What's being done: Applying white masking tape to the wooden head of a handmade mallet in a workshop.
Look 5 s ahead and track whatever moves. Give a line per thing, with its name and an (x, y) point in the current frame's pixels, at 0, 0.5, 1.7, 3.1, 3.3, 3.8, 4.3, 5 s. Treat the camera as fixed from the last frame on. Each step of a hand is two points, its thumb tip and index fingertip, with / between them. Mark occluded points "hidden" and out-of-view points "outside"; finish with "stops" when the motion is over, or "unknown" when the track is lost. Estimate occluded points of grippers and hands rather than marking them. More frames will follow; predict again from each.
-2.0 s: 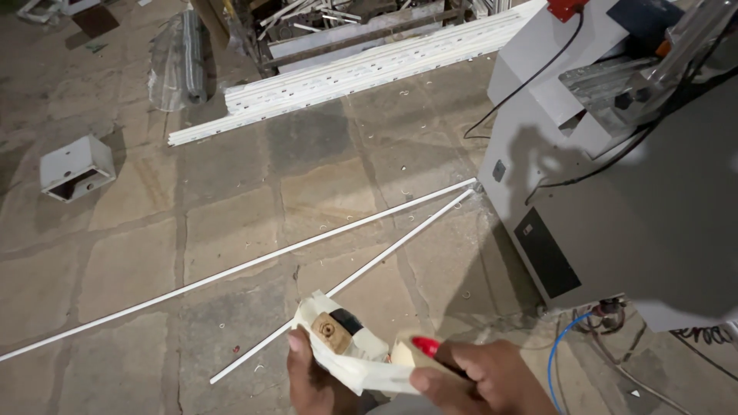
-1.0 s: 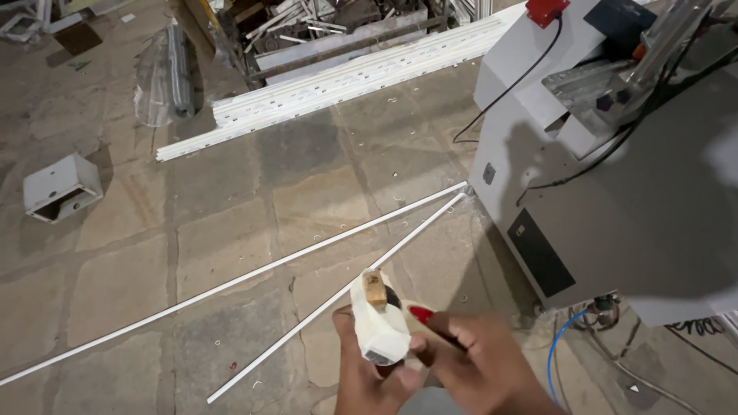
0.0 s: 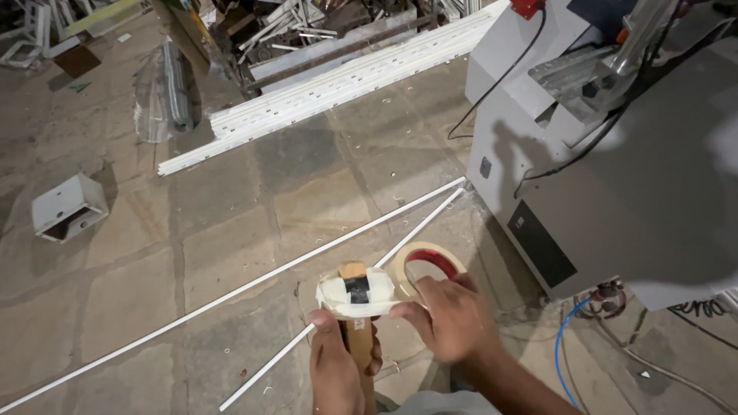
wooden-handled mallet: (356, 297) (372, 299) (377, 321) (358, 339) (341, 342) (348, 345) (339, 343) (352, 317)
masking tape roll with red core: (429, 273) (444, 273) (445, 316) (437, 340) (430, 339) (415, 329) (413, 314) (423, 296)
left hand: (311, 312)/(369, 320) (364, 311)/(379, 315) (373, 341)/(386, 325) (336, 339)/(357, 332) (301, 334)/(343, 326) (355, 390)/(332, 310) (319, 382)/(335, 323) (323, 340)/(341, 326)
right hand: (394, 309)/(421, 298) (402, 313)/(427, 300) (396, 343)/(433, 331) (419, 368)/(426, 353) (413, 375)/(445, 380) (389, 379)/(428, 374) (395, 362)/(421, 344) (393, 337)/(416, 325)

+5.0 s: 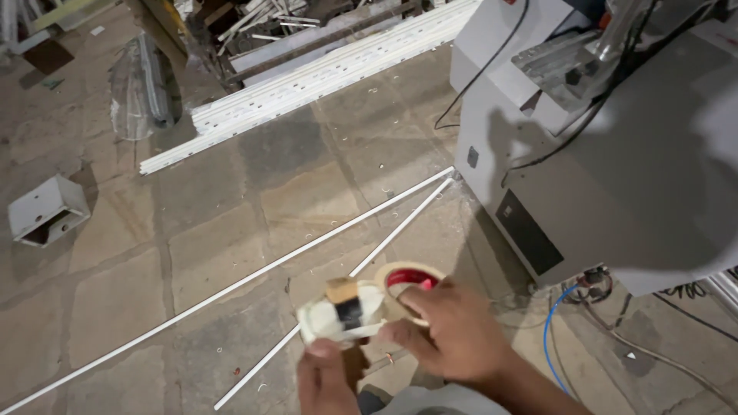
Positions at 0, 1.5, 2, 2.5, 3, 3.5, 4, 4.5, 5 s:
wooden-handled mallet: (344, 315) (364, 358) (356, 319) (363, 350) (353, 334) (370, 351) (351, 317) (347, 340) (353, 324)
masking tape roll with red core: (412, 289) (394, 307) (415, 298) (410, 314) (409, 319) (403, 288) (408, 289) (399, 299) (407, 297)
left hand: (314, 340)/(333, 325) (308, 385)/(369, 349) (353, 325)/(368, 318) (315, 333)/(361, 326) (377, 364)/(342, 303) (339, 373)/(366, 309) (339, 326)/(349, 321) (304, 332)/(355, 327) (364, 334)/(355, 306)
right hand: (383, 333)/(407, 319) (389, 348)/(386, 314) (389, 316)/(419, 312) (411, 348)/(402, 318) (388, 355)/(414, 348) (399, 336)/(416, 324) (385, 319)/(401, 297) (398, 326)/(405, 308) (383, 335)/(416, 329)

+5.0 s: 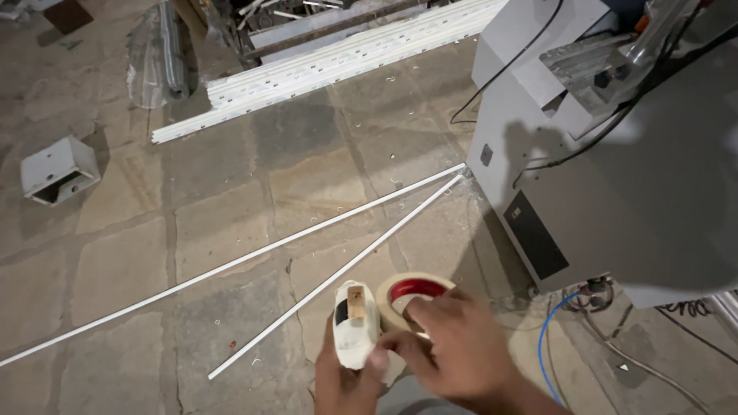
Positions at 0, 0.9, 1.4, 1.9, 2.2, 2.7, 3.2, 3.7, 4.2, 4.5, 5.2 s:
wooden-handled mallet: (355, 324) (350, 318) (349, 306) (356, 311) (349, 319) (373, 340) (374, 339) (346, 339) (359, 341) (350, 320) (348, 306)
masking tape roll with red core: (416, 303) (407, 284) (406, 294) (408, 296) (408, 317) (408, 293) (423, 301) (428, 338) (410, 321) (402, 325) (396, 296)
left hand: (367, 336)/(358, 304) (359, 334)/(355, 303) (311, 298)/(354, 320) (377, 321)/(346, 290) (351, 323)/(350, 302) (327, 344)/(388, 332) (380, 352)/(383, 329) (348, 338)/(348, 330) (314, 336)/(344, 311) (374, 326)/(344, 293) (318, 310)/(362, 312)
right hand: (388, 340)/(422, 337) (391, 312)/(412, 302) (390, 319)/(391, 292) (388, 324)/(408, 314) (393, 348)/(390, 317) (397, 323)/(391, 293) (403, 325)/(411, 300) (415, 346)/(428, 353) (398, 346)/(400, 326) (386, 345)/(397, 324) (370, 323)/(387, 306)

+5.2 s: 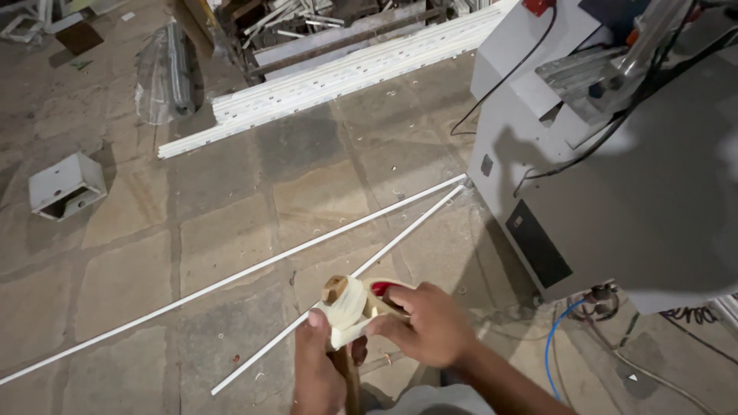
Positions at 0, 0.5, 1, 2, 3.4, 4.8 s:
wooden-handled mallet: (344, 311) (334, 304) (341, 302) (354, 322) (328, 344) (332, 317)
masking tape roll with red core: (390, 299) (385, 302) (389, 288) (390, 289) (416, 303) (392, 342)
left hand: (314, 315)/(358, 316) (347, 311)/(334, 297) (317, 297)/(353, 312) (352, 329)/(354, 310) (343, 351)/(338, 330) (345, 331)/(325, 293)
right hand: (366, 326)/(382, 309) (366, 322)/(386, 317) (374, 311)/(376, 289) (378, 329)/(377, 290) (399, 319)/(424, 313) (382, 351)/(395, 365)

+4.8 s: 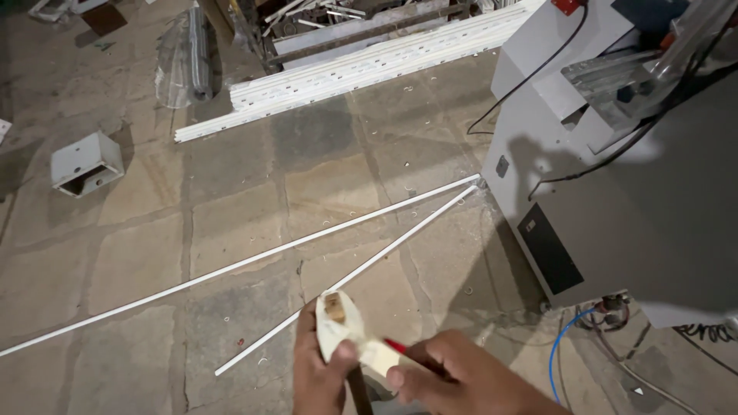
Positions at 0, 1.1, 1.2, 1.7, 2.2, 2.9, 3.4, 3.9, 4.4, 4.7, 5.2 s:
wooden-handled mallet: (340, 326) (324, 296) (304, 291) (319, 301) (305, 292) (341, 288) (345, 336) (353, 362) (341, 358) (341, 374) (352, 362)
masking tape roll with red core: (401, 357) (376, 299) (376, 306) (369, 282) (371, 289) (401, 268) (389, 290) (409, 310) (422, 322) (422, 328) (398, 338)
left hand: (353, 344)/(333, 300) (304, 295)/(322, 271) (289, 290)/(308, 272) (274, 301)/(324, 288) (287, 293)/(314, 288) (362, 296)/(332, 279) (345, 345)/(350, 318) (380, 375)/(358, 327) (339, 376)/(348, 355) (335, 396)/(355, 361) (294, 354)/(331, 333)
right hand: (391, 368)/(404, 381) (349, 304)/(379, 317) (351, 312)/(380, 321) (342, 304)/(353, 275) (355, 314)/(372, 308) (378, 314)/(393, 293) (387, 346)/(409, 310) (392, 357)/(394, 321) (415, 342)/(422, 324) (412, 346)/(422, 330) (390, 362)/(388, 343)

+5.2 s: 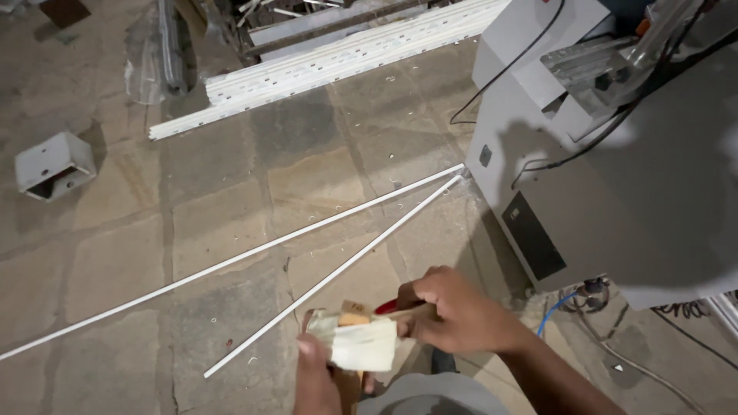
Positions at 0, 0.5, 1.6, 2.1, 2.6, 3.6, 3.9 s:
wooden-handled mallet: (354, 340) (330, 304) (325, 282) (313, 274) (335, 275) (338, 304) (330, 315)
masking tape roll with red core: (404, 314) (395, 309) (392, 246) (398, 279) (401, 256) (387, 282) (393, 310)
left hand: (296, 333)/(332, 312) (359, 307)/(320, 281) (267, 269)/(330, 264) (294, 277)/(329, 287) (331, 279)/(336, 272) (331, 312)/(332, 295) (343, 321)/(331, 299)
right hand: (397, 336)/(393, 319) (370, 328)/(381, 316) (366, 275)/(382, 264) (369, 297)/(388, 289) (377, 277)/(388, 265) (373, 325)/(382, 301) (377, 354)/(381, 318)

